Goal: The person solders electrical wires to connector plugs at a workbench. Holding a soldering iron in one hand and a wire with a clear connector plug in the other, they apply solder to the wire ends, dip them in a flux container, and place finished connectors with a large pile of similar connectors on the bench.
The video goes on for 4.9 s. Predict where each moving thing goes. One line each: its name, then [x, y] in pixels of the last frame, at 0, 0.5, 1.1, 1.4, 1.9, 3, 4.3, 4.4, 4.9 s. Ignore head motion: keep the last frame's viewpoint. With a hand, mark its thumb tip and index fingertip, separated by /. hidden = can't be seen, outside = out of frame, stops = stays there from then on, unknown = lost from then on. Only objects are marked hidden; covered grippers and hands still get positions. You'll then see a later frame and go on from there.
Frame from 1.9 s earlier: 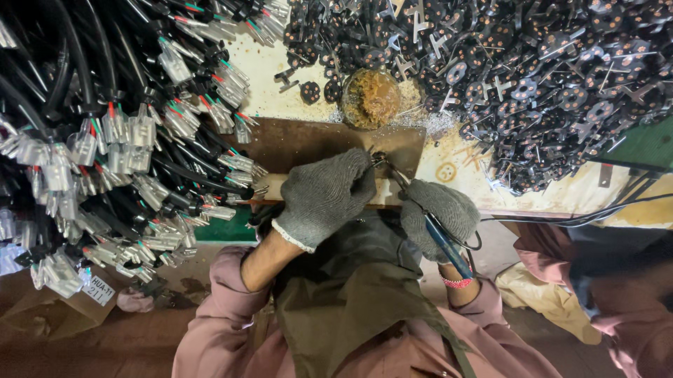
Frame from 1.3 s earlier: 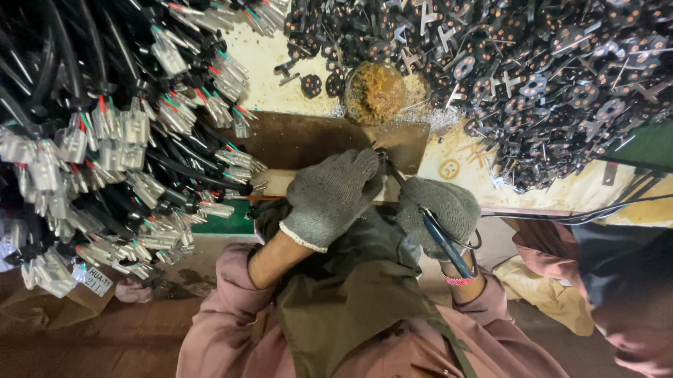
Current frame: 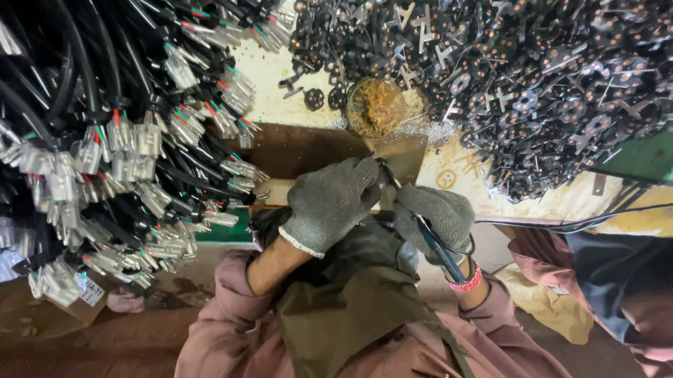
blue-handled soldering iron: [424, 226] [424, 223] [445, 218] [456, 234] [406, 210] [431, 217] [454, 207] [454, 208] [426, 201]
black cable with red and green wires: hidden hidden hidden hidden hidden [365, 177] [336, 108] [322, 150] [377, 179]
round black contact disc: [380, 163] [380, 163] [379, 164] [361, 169] hidden [371, 147] [324, 65] [313, 100] [380, 168]
left hand: [375, 185]/[370, 177] [375, 187]/[371, 178] [373, 190]/[369, 177] [357, 186]/[351, 178] [380, 190]/[372, 176] [364, 189]/[361, 180] [342, 122]/[338, 116] [333, 150]/[329, 145] [370, 188]/[368, 178]
right hand: [398, 213]/[404, 198] [399, 216]/[407, 197] [430, 205]/[435, 188] [451, 213]/[464, 191] [409, 192]/[422, 171] [401, 201]/[422, 181] [412, 182]/[450, 177] [409, 184]/[444, 176] [387, 177]/[398, 164]

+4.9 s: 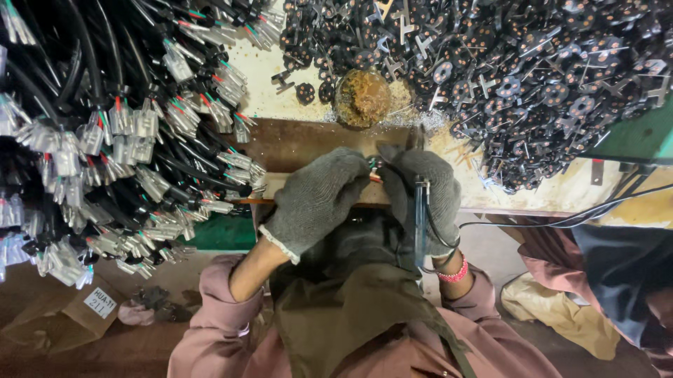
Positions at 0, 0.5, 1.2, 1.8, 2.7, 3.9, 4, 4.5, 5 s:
blue-handled soldering iron: [422, 195] [415, 200] [420, 196] [432, 217] [420, 222] [421, 222] [422, 225] [425, 220] [417, 222]
right hand: [383, 173]/[393, 159] [378, 182]/[389, 157] [378, 179]/[386, 159] [395, 194]/[413, 175] [392, 210]/[405, 193] [395, 211]/[409, 194] [395, 211]/[408, 194] [395, 210]/[408, 192] [391, 213]/[401, 194]

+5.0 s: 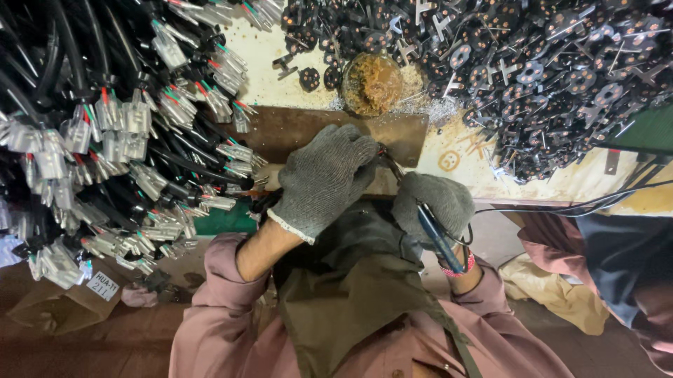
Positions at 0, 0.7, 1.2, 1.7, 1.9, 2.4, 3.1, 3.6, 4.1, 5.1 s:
blue-handled soldering iron: [423, 211] [425, 208] [428, 213] [425, 214] [418, 213] [417, 213] [480, 194] [473, 189] [448, 173] [491, 225]
black cable with red and green wires: [379, 153] [379, 152] [378, 155] [379, 154] [379, 152] [377, 151] [356, 147] [356, 145] [356, 144] [388, 157]
round black contact disc: [382, 150] [381, 149] [381, 152] [382, 152] [381, 149] [380, 147] [359, 145] [359, 143] [359, 142] [391, 155]
round black contact disc: hidden hidden hidden hidden hidden hidden hidden [421, 131] [413, 131] [408, 128]
left hand: [370, 163]/[367, 155] [369, 159]/[365, 153] [368, 164]/[366, 155] [369, 159]/[365, 152] [369, 157]/[364, 152] [371, 155]/[364, 152] [353, 149]/[344, 151] [353, 148]/[341, 154] [353, 143]/[341, 151] [381, 168]/[377, 160]
right hand: [397, 202]/[407, 183] [399, 200]/[411, 180] [400, 205]/[411, 185] [399, 205]/[408, 183] [396, 207]/[405, 186] [402, 201]/[413, 187] [446, 144]/[461, 141] [427, 140]/[451, 143] [417, 148]/[435, 134] [443, 194]/[465, 186]

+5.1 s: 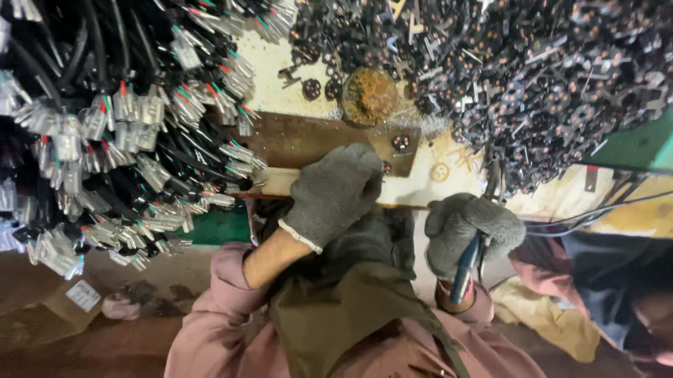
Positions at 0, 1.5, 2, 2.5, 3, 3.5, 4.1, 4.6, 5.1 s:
blue-handled soldering iron: [478, 236] [458, 183] [408, 214] [432, 204] [432, 210] [436, 213] [415, 221] [435, 208] [434, 207]
black cable with red and green wires: hidden hidden [365, 195] [380, 191] [381, 196] [378, 201] [367, 196] [373, 199] [375, 200]
left hand: [375, 179]/[372, 172] [248, 149]/[213, 111] [357, 219]/[359, 199] [360, 201]/[362, 192] [359, 206]/[357, 194] [358, 212]/[359, 193] [355, 208]/[358, 200] [360, 207]/[361, 197] [368, 208]/[366, 203]
right hand: [434, 206]/[454, 199] [436, 164]/[446, 157] [395, 198]/[404, 181] [381, 198]/[393, 187] [379, 206]/[385, 184] [374, 201]/[380, 187] [374, 202]/[388, 186] [388, 214]/[424, 183] [386, 209]/[403, 184]

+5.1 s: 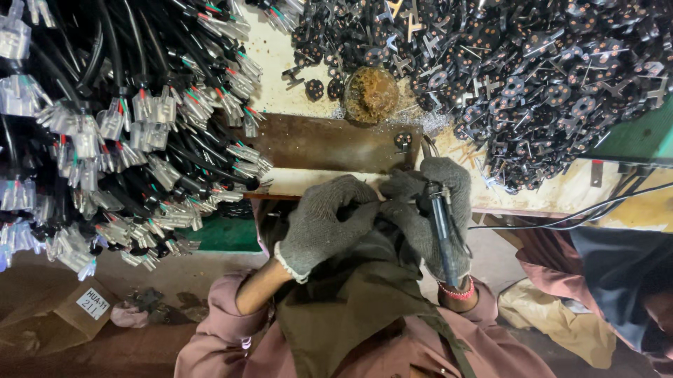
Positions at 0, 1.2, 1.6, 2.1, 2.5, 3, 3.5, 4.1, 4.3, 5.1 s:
blue-handled soldering iron: [437, 205] [425, 191] [431, 199] [421, 193] [413, 196] [426, 222] [413, 225] [420, 221] [422, 219] [414, 226]
round black contact disc: [403, 140] [401, 144] [395, 153] [382, 155] [378, 157] [380, 155] [379, 156] [381, 155] [380, 154] hidden
black cable with red and green wires: [379, 200] [360, 126] [344, 158] [321, 119] [359, 167] [373, 160] hidden hidden hidden hidden
left hand: [371, 208]/[370, 203] [360, 138]/[353, 134] [348, 159]/[340, 156] [337, 116]/[329, 114] [353, 165]/[347, 161] [371, 168]/[364, 166] [374, 173]/[367, 169] [377, 171]/[372, 162] [378, 170]/[371, 161] [382, 173]/[371, 163]
right hand: [390, 208]/[406, 183] [393, 160]/[420, 148] [395, 173]/[409, 172] [381, 169]/[400, 155] [376, 178]/[400, 161] [403, 211]/[410, 197] [392, 214]/[402, 198] [393, 209]/[404, 194] [395, 208]/[405, 192] [394, 210]/[399, 193]

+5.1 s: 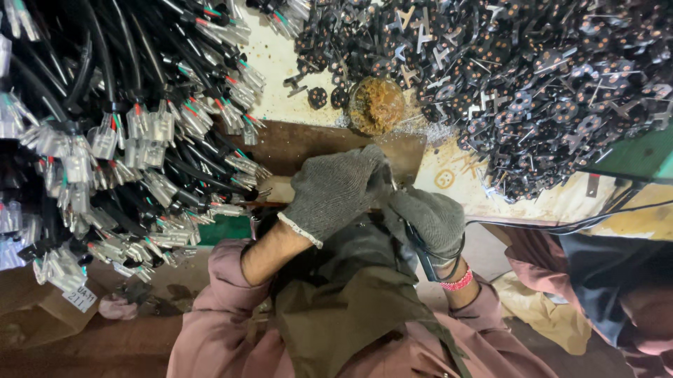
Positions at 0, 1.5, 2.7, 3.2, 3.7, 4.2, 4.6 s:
blue-handled soldering iron: [412, 231] [463, 237] [420, 211] [436, 210] [431, 201] [442, 210] [459, 222]
round black contact disc: hidden [380, 167] [377, 156] [384, 170] [378, 165] [391, 170] [343, 137]
black cable with red and green wires: hidden hidden [373, 181] [377, 176] [373, 175] [389, 178] [342, 150]
left hand: [382, 178]/[371, 168] [370, 165]/[361, 173] [369, 185]/[365, 175] [367, 189]/[365, 181] [368, 186]/[364, 176] [382, 192]/[381, 190] [345, 160]/[343, 157]
right hand: [392, 215]/[399, 198] [450, 209]/[451, 198] [381, 194]/[405, 177] [385, 193]/[397, 186] [386, 185]/[397, 161] [399, 188]/[428, 182] [417, 188]/[427, 181]

